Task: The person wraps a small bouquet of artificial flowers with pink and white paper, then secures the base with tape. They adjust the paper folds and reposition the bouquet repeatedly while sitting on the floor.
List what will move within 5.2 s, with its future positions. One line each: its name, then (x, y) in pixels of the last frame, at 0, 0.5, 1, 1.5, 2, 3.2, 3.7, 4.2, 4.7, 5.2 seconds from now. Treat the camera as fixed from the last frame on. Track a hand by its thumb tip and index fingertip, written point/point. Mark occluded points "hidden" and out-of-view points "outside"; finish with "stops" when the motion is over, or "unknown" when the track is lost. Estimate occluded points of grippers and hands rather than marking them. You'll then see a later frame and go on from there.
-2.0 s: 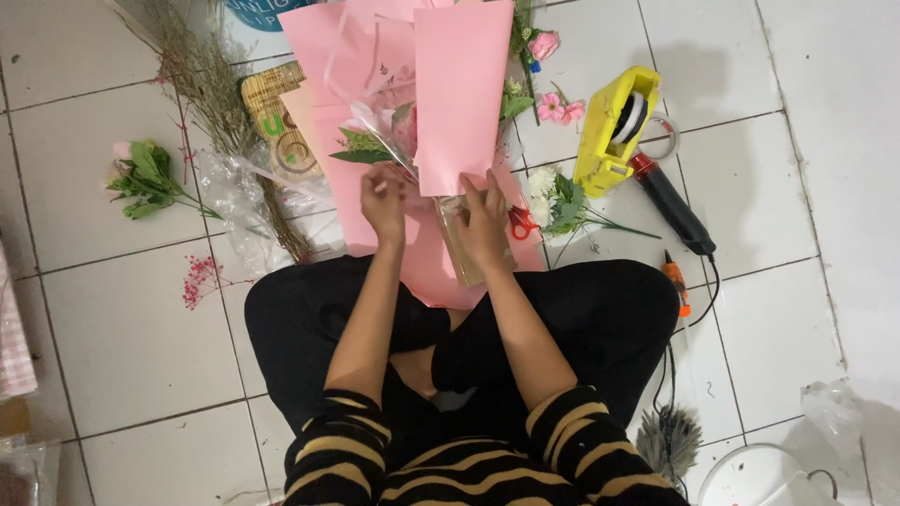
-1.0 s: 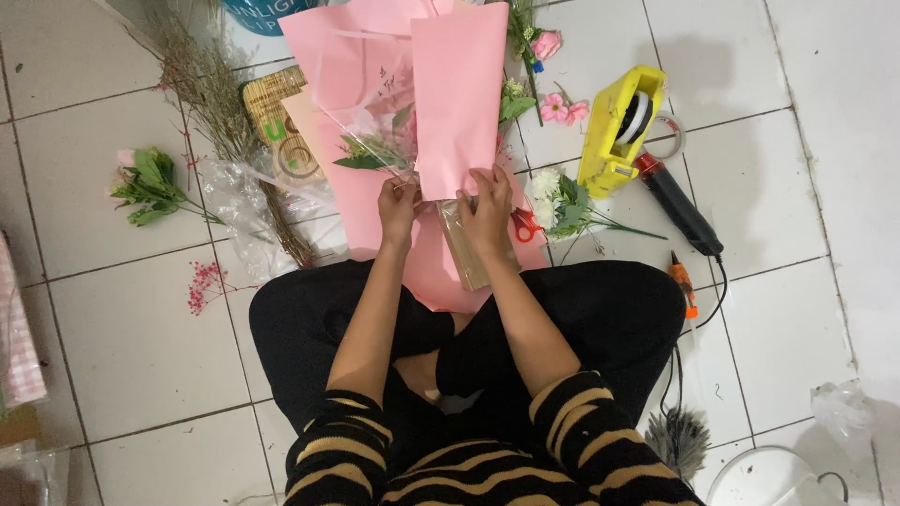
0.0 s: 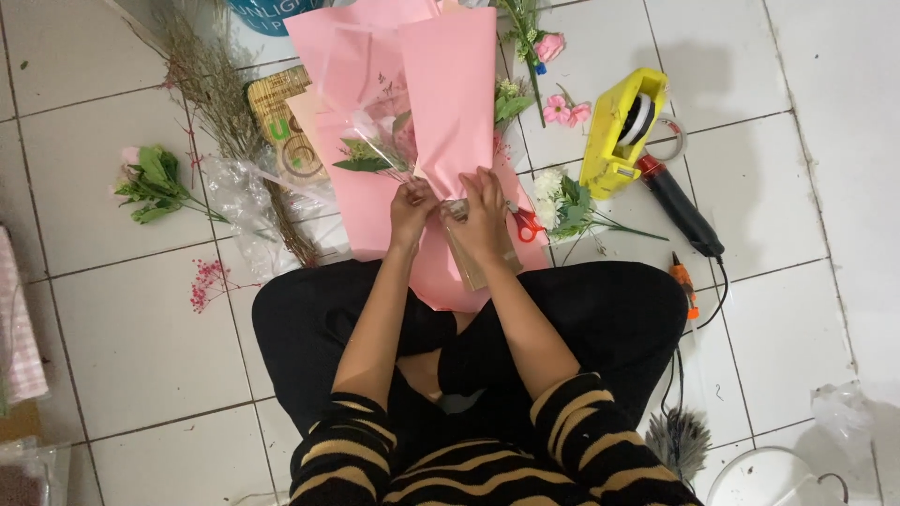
artificial flower bouquet with cardboard base: (419, 166) (419, 165) (440, 168) (444, 169) (439, 171) (431, 173) (417, 182) (418, 181) (420, 174) (430, 176)
folded pink wrapping paper: (451, 101) (457, 101) (469, 94) (474, 91) (470, 90) (452, 95) (431, 106) (427, 101) (434, 103) (437, 100)
left hand: (438, 198)/(424, 185) (443, 197)/(428, 191) (434, 198)/(431, 195) (430, 199)/(427, 198) (443, 203)/(437, 205) (436, 205)/(434, 209) (433, 205)/(433, 205) (426, 205)/(430, 205) (442, 208)/(419, 208) (438, 203)/(429, 201)
right hand: (443, 215)/(460, 176) (450, 202)/(454, 200) (480, 192)/(486, 197) (491, 195)/(493, 196) (481, 198)/(485, 195) (464, 205)/(471, 200) (451, 205)/(452, 202) (443, 225)/(433, 211) (465, 220)/(476, 191) (477, 192)/(488, 175)

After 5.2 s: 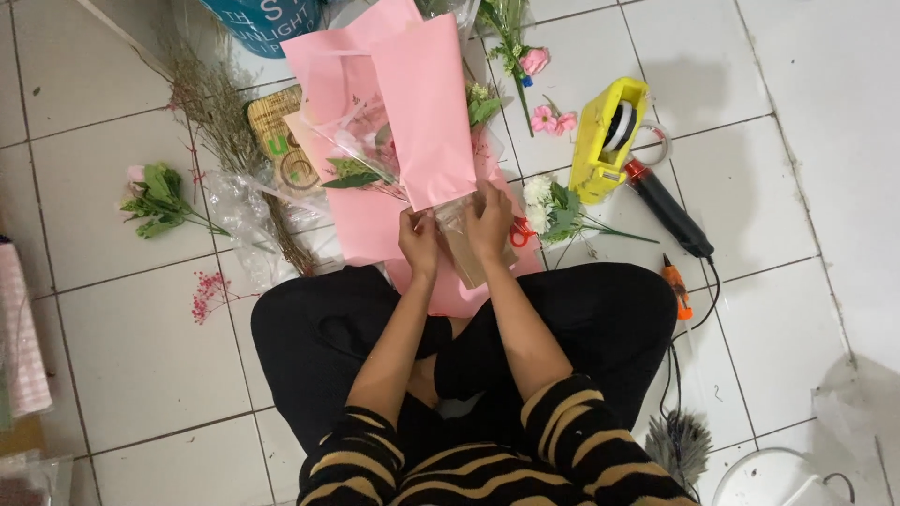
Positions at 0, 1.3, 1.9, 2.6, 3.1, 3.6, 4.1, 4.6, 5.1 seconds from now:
artificial flower bouquet with cardboard base: (422, 186) (462, 191) (452, 143) (450, 164) (435, 174) (437, 177) (435, 180) (458, 174) (473, 175)
folded pink wrapping paper: (426, 112) (455, 87) (337, 45) (367, 93) (352, 107) (349, 113) (346, 115) (343, 150) (364, 159)
clear wrapping sheet with white border: (346, 110) (522, 160) hidden hidden (429, 74) stops
left hand: (431, 212)/(422, 209) (443, 231)/(455, 205) (433, 228)/(422, 200) (446, 240)/(423, 219) (432, 234)/(412, 222) (444, 236)/(423, 223) (439, 241)/(417, 223) (473, 267)/(458, 226) (363, 167)/(363, 162)
right hand: (468, 199)/(478, 183) (454, 222)/(475, 191) (439, 237)/(446, 208) (450, 236)/(480, 202) (439, 237)/(466, 210) (444, 230)/(474, 203) (441, 235)/(474, 203) (471, 235)/(504, 188) (477, 249)/(521, 192)

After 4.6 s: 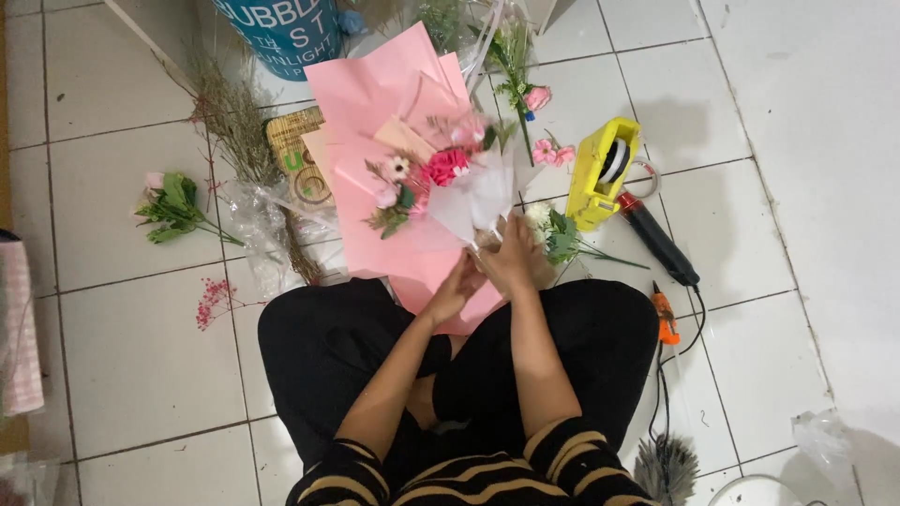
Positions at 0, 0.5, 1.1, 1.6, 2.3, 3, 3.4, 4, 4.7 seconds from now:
artificial flower bouquet with cardboard base: (467, 197) (480, 198) (493, 192) (463, 204) (449, 201) (448, 211) (454, 211) stops
folded pink wrapping paper: (360, 169) (378, 178) (391, 147) (381, 136) (377, 125) (366, 135) (368, 138) (369, 141) (371, 146)
clear wrapping sheet with white border: (436, 105) (436, 105) (436, 105) (436, 105) (480, 103) (514, 92) (511, 80) (515, 74) (515, 74)
flat pink wrapping paper sheet: (368, 225) (374, 211) (378, 214) (368, 203) (348, 193) stops
left hand: (476, 285)/(463, 245) (377, 186)/(377, 181) (363, 157)/(348, 158) (364, 138)/(346, 126) (465, 242)/(411, 237) (449, 250)/(431, 259) (457, 253)/(430, 251) stops
right hand: (476, 255)/(509, 212) (481, 268)/(524, 216) (478, 259)/(532, 221) (462, 261)/(504, 228) (523, 129)/(515, 124) (530, 154)/(528, 150) (533, 143)/(527, 135) (607, 183)/(615, 170) (599, 230)/(605, 222)

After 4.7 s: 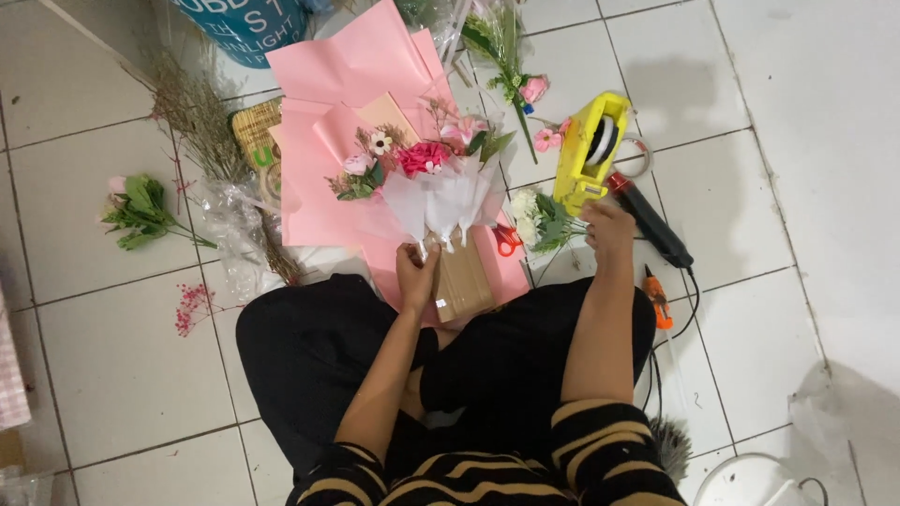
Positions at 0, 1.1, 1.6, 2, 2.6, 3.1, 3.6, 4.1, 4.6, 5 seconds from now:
artificial flower bouquet with cardboard base: (439, 200) (435, 196) (439, 197) (443, 197) (447, 195) (446, 195) (451, 196) stops
left hand: (438, 246)/(415, 245) (442, 249)/(417, 240) (446, 250)/(420, 241) (450, 250)/(426, 242) (448, 250)/(419, 239) (447, 250)/(425, 239) (451, 250)/(431, 241) (452, 251)/(428, 240) stops
right hand: (583, 213)/(589, 204) (465, 259)/(488, 226) (470, 274)/(485, 218) (470, 274)/(488, 217) (471, 273)/(488, 218) (471, 277)/(484, 222) (598, 273)/(592, 265) (523, 210)/(516, 198) (410, 231)/(411, 239) (419, 230)/(422, 237)

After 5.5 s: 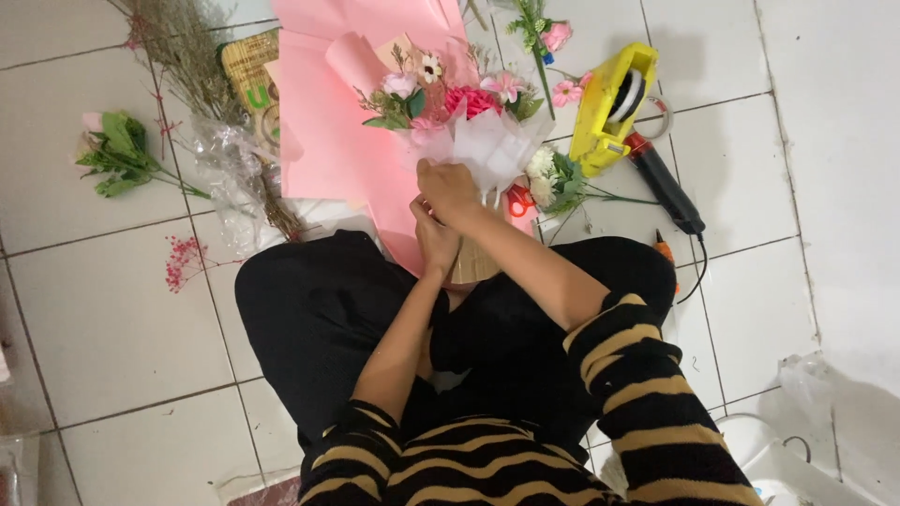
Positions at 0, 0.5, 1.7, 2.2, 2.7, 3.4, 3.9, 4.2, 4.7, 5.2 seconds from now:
folded pink wrapping paper: (357, 65) (359, 64) (366, 62) (367, 61) (363, 55) (362, 74) (364, 71) (363, 73) (371, 71) (377, 74)
left hand: (464, 215)/(429, 198) (459, 207)/(428, 194) (458, 214)/(427, 191) (460, 215)/(428, 192) (433, 200)/(426, 188) (406, 200)/(420, 189) (425, 199)/(429, 200) (415, 202)/(422, 204) (432, 200)/(417, 202) (435, 200)/(423, 204)
right hand: (421, 168)/(423, 192) (636, 120)/(634, 111) (607, 179)/(617, 172) (607, 182)/(608, 184) (491, 211)/(461, 179) (473, 211)/(427, 203) (477, 208)/(449, 189) (488, 198)/(486, 192) (479, 193)/(471, 151) (481, 193)/(499, 169)

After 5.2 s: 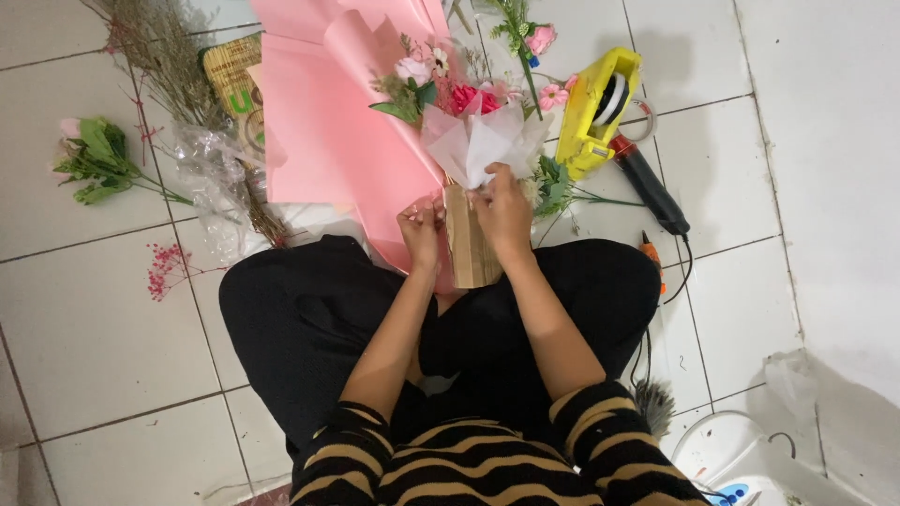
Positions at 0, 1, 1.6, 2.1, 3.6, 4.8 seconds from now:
artificial flower bouquet with cardboard base: (472, 145) (480, 138) (487, 136) (491, 132) (487, 124) (433, 149)
folded pink wrapping paper: (366, 77) (406, 69) (432, 66) (435, 67) (369, 46) (337, 72)
left hand: (425, 203)/(413, 207) (447, 197)/(434, 199) (449, 182)/(444, 189) (445, 187)/(440, 192) (449, 196)/(443, 178) (428, 212)/(404, 199)
right hand: (471, 196)/(489, 172) (452, 223)/(493, 198) (464, 218)/(505, 189) (468, 215)/(503, 187) (467, 204)/(488, 177) (435, 233)/(448, 187)

